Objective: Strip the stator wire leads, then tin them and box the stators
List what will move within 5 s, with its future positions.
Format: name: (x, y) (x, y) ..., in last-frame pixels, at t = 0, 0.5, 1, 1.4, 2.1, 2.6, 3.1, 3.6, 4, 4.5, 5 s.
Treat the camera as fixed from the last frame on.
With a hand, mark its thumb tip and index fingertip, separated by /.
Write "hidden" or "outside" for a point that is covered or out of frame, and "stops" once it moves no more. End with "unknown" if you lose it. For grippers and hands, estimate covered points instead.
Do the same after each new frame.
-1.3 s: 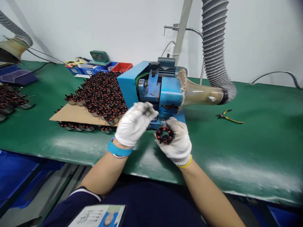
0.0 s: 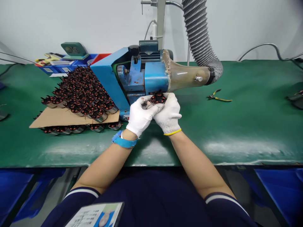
copper-wound stator: (158, 99) (157, 120) (160, 125) (157, 123) (150, 112) (150, 110) (156, 125) (161, 126) (160, 128) (158, 128) (152, 113)
left hand: (163, 106)/(154, 97) (165, 133)/(161, 109) (166, 137)/(165, 117) (168, 133)/(157, 115) (155, 115)/(147, 107) (155, 111)/(148, 103) (169, 132)/(159, 119) (168, 140)/(169, 117) (165, 138)/(163, 119) (164, 133)/(159, 117) (156, 118)/(151, 105)
right hand: (150, 101)/(161, 97) (158, 134)/(161, 112) (170, 131)/(165, 121) (193, 113)/(189, 114) (155, 99)/(154, 99) (157, 95)/(156, 96) (174, 131)/(176, 119) (171, 136)/(169, 115) (177, 129)/(178, 118) (182, 114)/(177, 116) (154, 100)/(151, 101)

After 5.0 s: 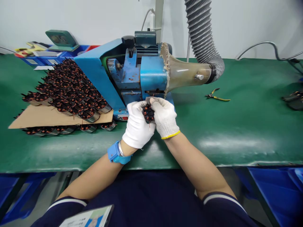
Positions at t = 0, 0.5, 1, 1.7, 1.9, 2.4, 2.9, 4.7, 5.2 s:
copper-wound stator: (149, 113) (149, 109) (155, 128) (156, 128) (156, 131) (155, 129) (149, 117) outside outside
copper-wound stator: (92, 115) (92, 115) (92, 115) (92, 115) (92, 115) (92, 115) (92, 115) (92, 115) (80, 124)
left hand: (153, 119)/(147, 105) (152, 114)/(148, 100) (164, 134)/(156, 119) (165, 135)/(159, 118) (165, 135)/(158, 119) (163, 130)/(155, 116) (154, 123)/(147, 106) outside (96, 121)/(88, 115)
right hand: (151, 99)/(147, 100) (153, 95)/(149, 97) (170, 140)/(171, 122) (171, 133)/(173, 123) (184, 122)/(179, 124) (183, 114)/(181, 117) (156, 103)/(154, 104) unknown

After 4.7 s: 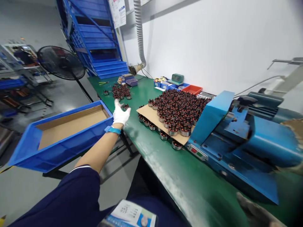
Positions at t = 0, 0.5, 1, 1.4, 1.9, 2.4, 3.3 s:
copper-wound stator: (125, 108) (122, 101) (122, 101) hidden hidden hidden hidden
copper-wound stator: (185, 131) (173, 132) (219, 203) (249, 194) (265, 169) (269, 169) (249, 184)
left hand: (135, 109)/(126, 101) (176, 135)/(175, 128) (193, 192)/(202, 193) (249, 216)/(240, 172) (267, 182)/(254, 157) (270, 186)/(255, 160) (252, 208)/(250, 178)

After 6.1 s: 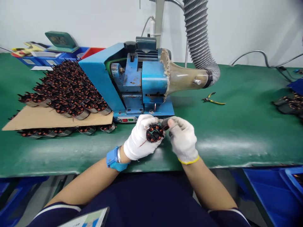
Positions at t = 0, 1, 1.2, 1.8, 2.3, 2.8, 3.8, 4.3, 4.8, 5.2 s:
copper-wound stator: (155, 133) (151, 113) (150, 112) (150, 113) (151, 125) (155, 130) (150, 118) (148, 110) (149, 110) (140, 124)
left hand: (162, 134)/(156, 120) (154, 118)/(152, 102) (153, 119)/(151, 102) (155, 119)/(151, 103) (161, 133)/(155, 115) (165, 140)/(159, 122) (151, 122)/(148, 109) (151, 113)/(146, 100) (150, 111)/(146, 100) (152, 130)/(140, 116)
right hand: (172, 119)/(168, 121) (156, 99)/(153, 99) (155, 99)/(152, 99) (155, 100)/(152, 100) (162, 130)/(160, 117) (173, 127)/(173, 127) (153, 106)/(151, 104) (152, 97)/(151, 99) unknown

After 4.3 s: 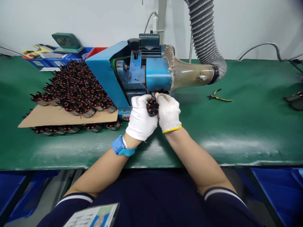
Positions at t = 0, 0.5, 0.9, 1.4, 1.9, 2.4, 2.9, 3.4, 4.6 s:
copper-wound stator: (152, 107) (153, 107) (145, 120) (78, 165) hidden hidden hidden hidden hidden
copper-wound stator: (88, 111) (88, 111) (88, 111) (88, 111) (88, 111) (104, 125) (162, 141) (164, 126) (162, 115)
left hand: (155, 109)/(151, 97) (155, 107)/(150, 97) (156, 126)/(145, 112) (90, 164)/(77, 154) (69, 121)/(49, 103) (108, 135)/(103, 129) (154, 152)/(147, 138) (168, 135)/(159, 118) (171, 122)/(161, 104)

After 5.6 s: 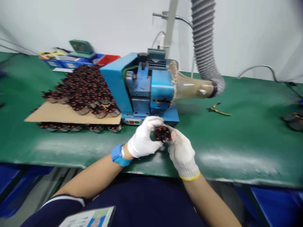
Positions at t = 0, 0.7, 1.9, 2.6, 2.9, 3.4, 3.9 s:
copper-wound stator: (162, 134) (157, 134) (158, 119) (158, 135) (162, 135) (163, 136) (159, 134)
left hand: (165, 142)/(165, 126) (162, 140)/(160, 128) (161, 120)/(158, 110) (167, 139)/(159, 126) (171, 143)/(167, 124) (169, 144)/(166, 126) (169, 139)/(160, 123)

